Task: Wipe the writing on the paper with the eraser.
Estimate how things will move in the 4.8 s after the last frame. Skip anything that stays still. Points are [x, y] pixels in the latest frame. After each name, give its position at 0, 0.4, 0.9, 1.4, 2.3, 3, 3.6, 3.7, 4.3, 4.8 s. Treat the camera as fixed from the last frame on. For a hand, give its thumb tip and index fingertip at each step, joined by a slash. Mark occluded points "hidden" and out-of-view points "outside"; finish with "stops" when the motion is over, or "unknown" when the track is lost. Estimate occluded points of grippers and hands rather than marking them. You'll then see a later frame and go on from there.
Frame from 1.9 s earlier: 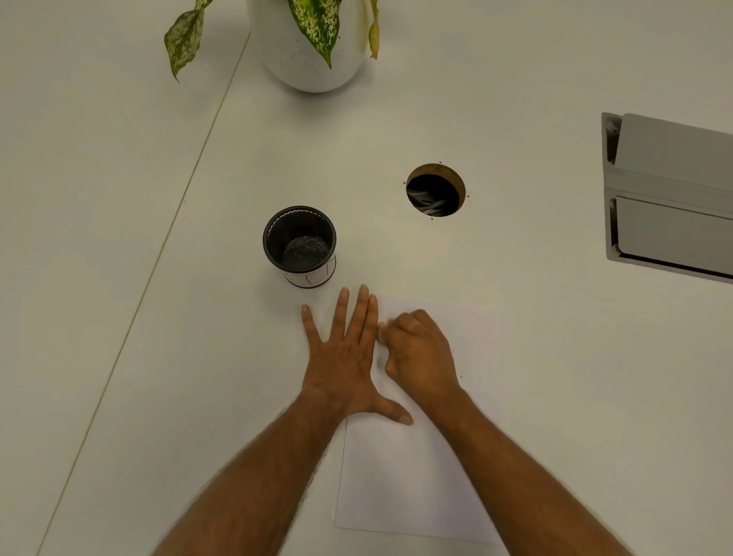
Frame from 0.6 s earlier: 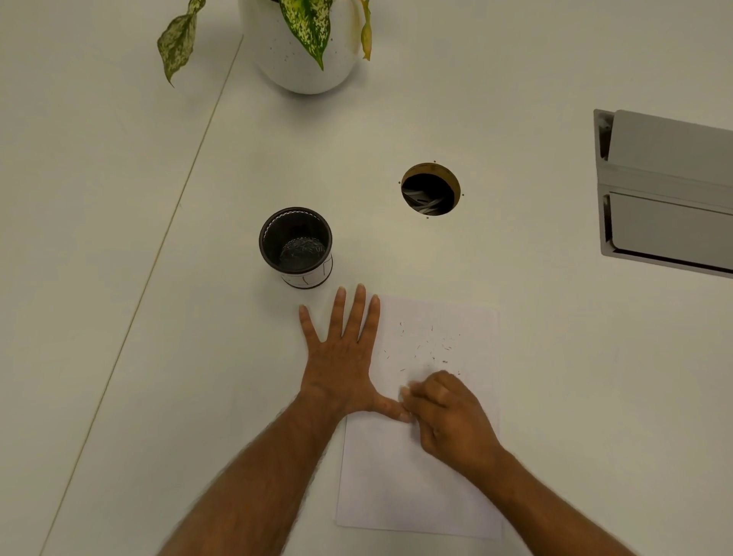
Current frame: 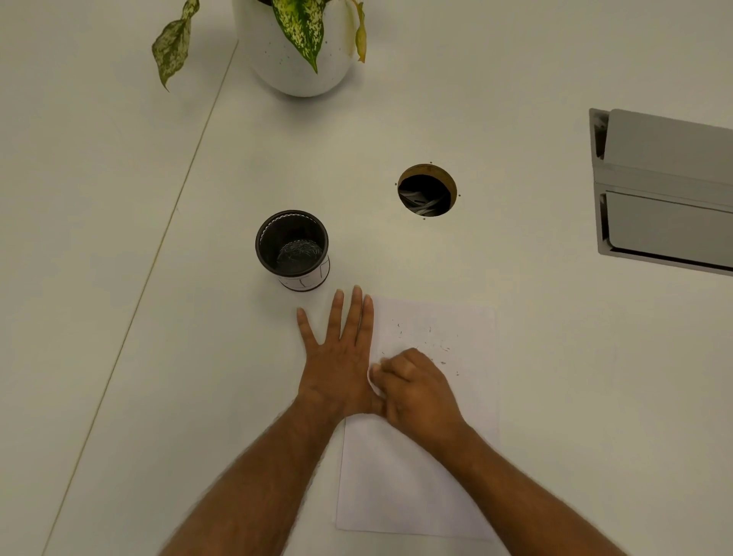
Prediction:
small white eraser: [374, 368] [377, 353] [439, 336] [453, 339] [421, 376] [431, 366] [418, 363] [402, 357] [400, 353] [448, 352]
left hand: [403, 391]/[363, 299] [410, 402]/[367, 303] [411, 414]/[367, 300] stops
right hand: [368, 378]/[377, 369] [388, 358]/[387, 361] [445, 339]/[446, 347] [451, 347]/[449, 357] [423, 379]/[420, 383] [439, 369]/[442, 360] [443, 366]/[447, 364] [444, 371]/[448, 365] [407, 377]/[400, 349] [444, 358]/[445, 345]

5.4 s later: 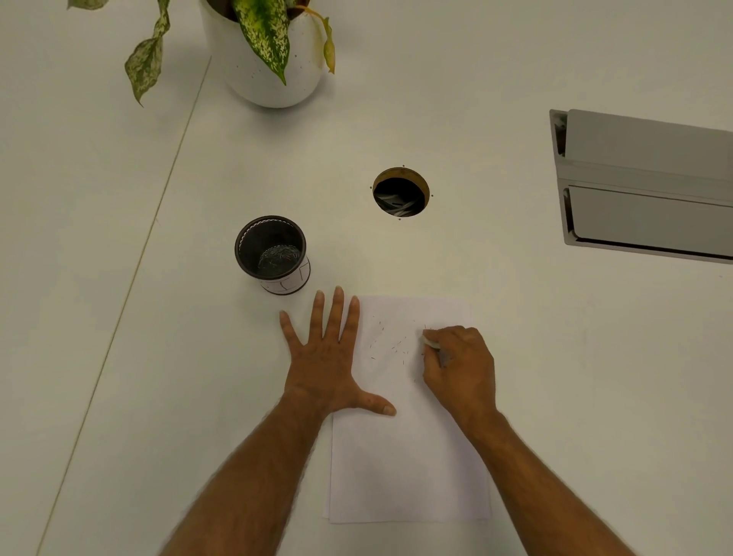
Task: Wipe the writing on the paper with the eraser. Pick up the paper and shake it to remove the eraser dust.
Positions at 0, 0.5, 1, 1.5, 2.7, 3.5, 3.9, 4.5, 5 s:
small white eraser: [429, 340] [495, 355] [505, 366] stops
white paper sheets: [409, 408] [409, 408] [409, 408] [411, 409] [412, 410] [424, 449] [433, 472] [472, 535] outside
left hand: [394, 407]/[348, 299] [397, 405]/[348, 297] [397, 406]/[349, 296] [396, 406]/[349, 297] [398, 407]/[349, 296] [372, 393]/[359, 372] [364, 425]/[362, 441] outside/[366, 552] outside
right hand: [430, 347]/[428, 335] [493, 357]/[503, 352] [497, 369]/[513, 367] [452, 388]/[473, 386] [455, 390]/[453, 375] [475, 436]/[476, 415] [490, 462]/[493, 443] outside/[544, 550] outside

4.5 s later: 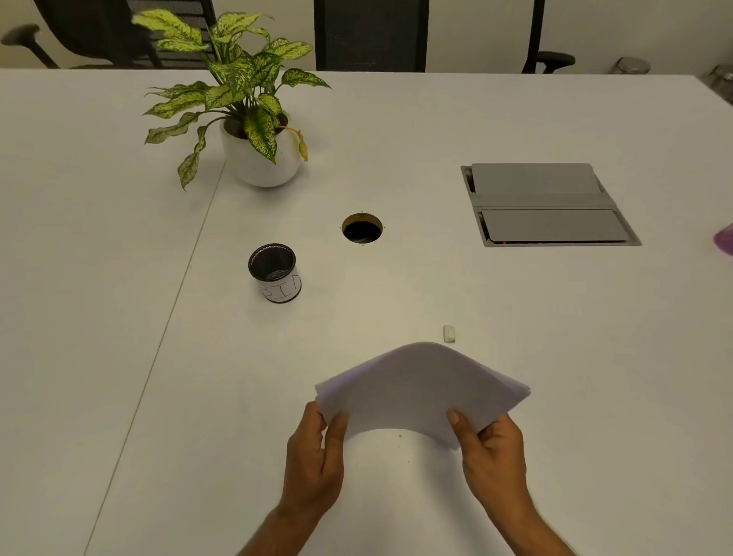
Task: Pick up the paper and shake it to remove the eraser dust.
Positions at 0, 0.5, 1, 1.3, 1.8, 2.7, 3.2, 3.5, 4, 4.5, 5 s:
white paper sheets: [412, 392] [405, 403] [411, 411] [411, 415] [413, 408] [404, 387] [406, 388] [411, 383] [410, 382] [396, 345] [385, 328]
left hand: [341, 419]/[342, 399] [337, 430]/[341, 406] [341, 431]/[340, 417] [339, 425]/[336, 415] [341, 402]/[346, 382] [337, 387]/[340, 366] [336, 388]/[339, 370] [332, 390]/[338, 374] [332, 391]/[342, 376] [339, 330]/[340, 323] [344, 306]/[337, 303]
right hand: [453, 412]/[459, 394] [453, 426]/[451, 407] [451, 431]/[451, 410] [436, 433]/[483, 387] [409, 387]/[530, 313] [413, 381]/[516, 310] [417, 392]/[512, 320] [453, 391]/[469, 367] [451, 395]/[465, 372] [435, 344]/[442, 328] [414, 321]/[421, 314]

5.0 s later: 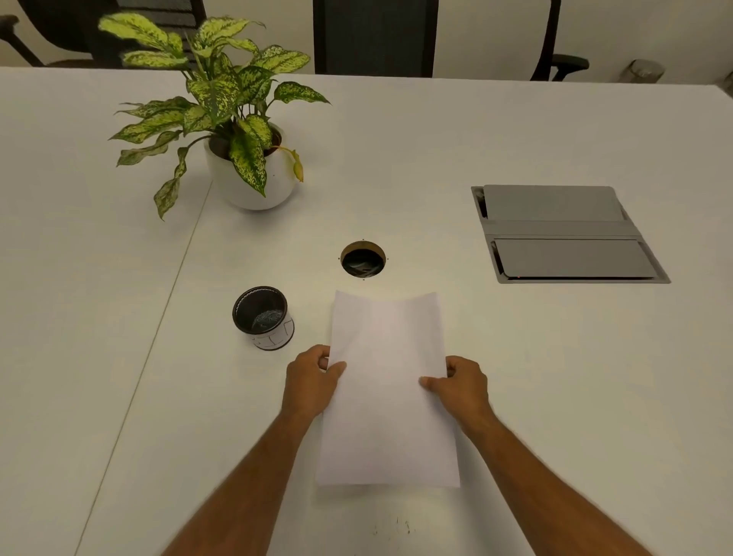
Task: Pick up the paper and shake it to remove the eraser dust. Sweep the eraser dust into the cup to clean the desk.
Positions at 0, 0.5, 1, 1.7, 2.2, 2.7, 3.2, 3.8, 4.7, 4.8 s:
black cup with white label: [263, 316] [263, 316] [263, 316] [273, 325] [314, 459] [322, 532] outside outside outside outside
left hand: [342, 362]/[334, 356] [338, 364]/[328, 361] [318, 350]/[283, 353] [302, 340]/[253, 322] [346, 500]/[303, 434] outside/[314, 504] outside outside outside outside
right hand: [421, 382]/[429, 374] [416, 379]/[429, 370] [414, 377]/[447, 346] [413, 404]/[433, 377] outside/[431, 487] outside/[407, 510] outside/[396, 515] outside/[363, 519] outside outside

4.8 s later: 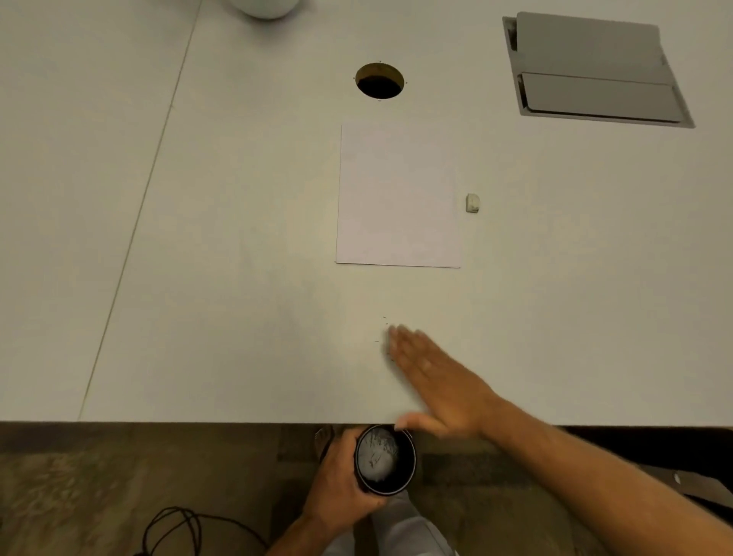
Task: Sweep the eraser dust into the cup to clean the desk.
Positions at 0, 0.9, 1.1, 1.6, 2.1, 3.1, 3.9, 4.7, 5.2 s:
black cup with white label: [385, 460] [370, 443] [361, 448] [357, 442] [377, 440] hidden [349, 441] [355, 435] [348, 431]
left hand: [401, 494]/[373, 430] [393, 467]/[356, 413] [393, 466]/[367, 428] [386, 455]/[377, 438] [400, 462]/[370, 411] [389, 454]/[375, 436] [384, 457]/[371, 437] [375, 453]/[371, 446] [359, 444]/[364, 454]
right hand: [397, 415]/[395, 339] [380, 444]/[364, 356] [385, 497]/[361, 405] [385, 519]/[366, 420] [378, 437]/[371, 347] [388, 521]/[347, 428] [393, 509]/[360, 413] [400, 516]/[360, 426] [388, 528]/[346, 440]

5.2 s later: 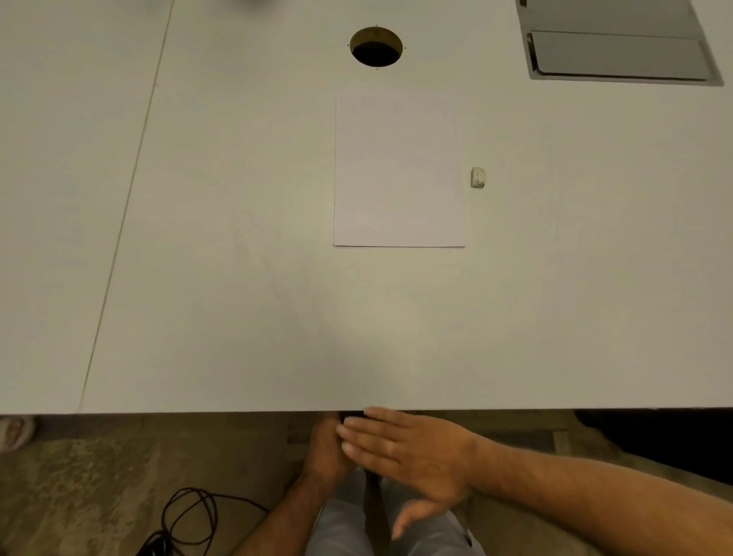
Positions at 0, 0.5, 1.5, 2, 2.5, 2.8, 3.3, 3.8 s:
black cup with white label: [352, 417] [359, 423] [356, 438] [382, 471] [373, 326] [308, 208] [265, 113] [257, 87]
left hand: [363, 430]/[368, 439] [378, 430]/[378, 425] [386, 461]/[363, 424] [411, 511]/[379, 428] [417, 362]/[350, 290] [352, 237]/[289, 186] [300, 129]/[244, 94] [292, 104]/[236, 73]
right hand: [393, 515]/[348, 428] [395, 514]/[353, 432] [394, 507]/[356, 422] [423, 502]/[388, 408] [442, 266]/[464, 197] [416, 188]/[450, 137] [400, 135]/[435, 100] [393, 146]/[424, 120]

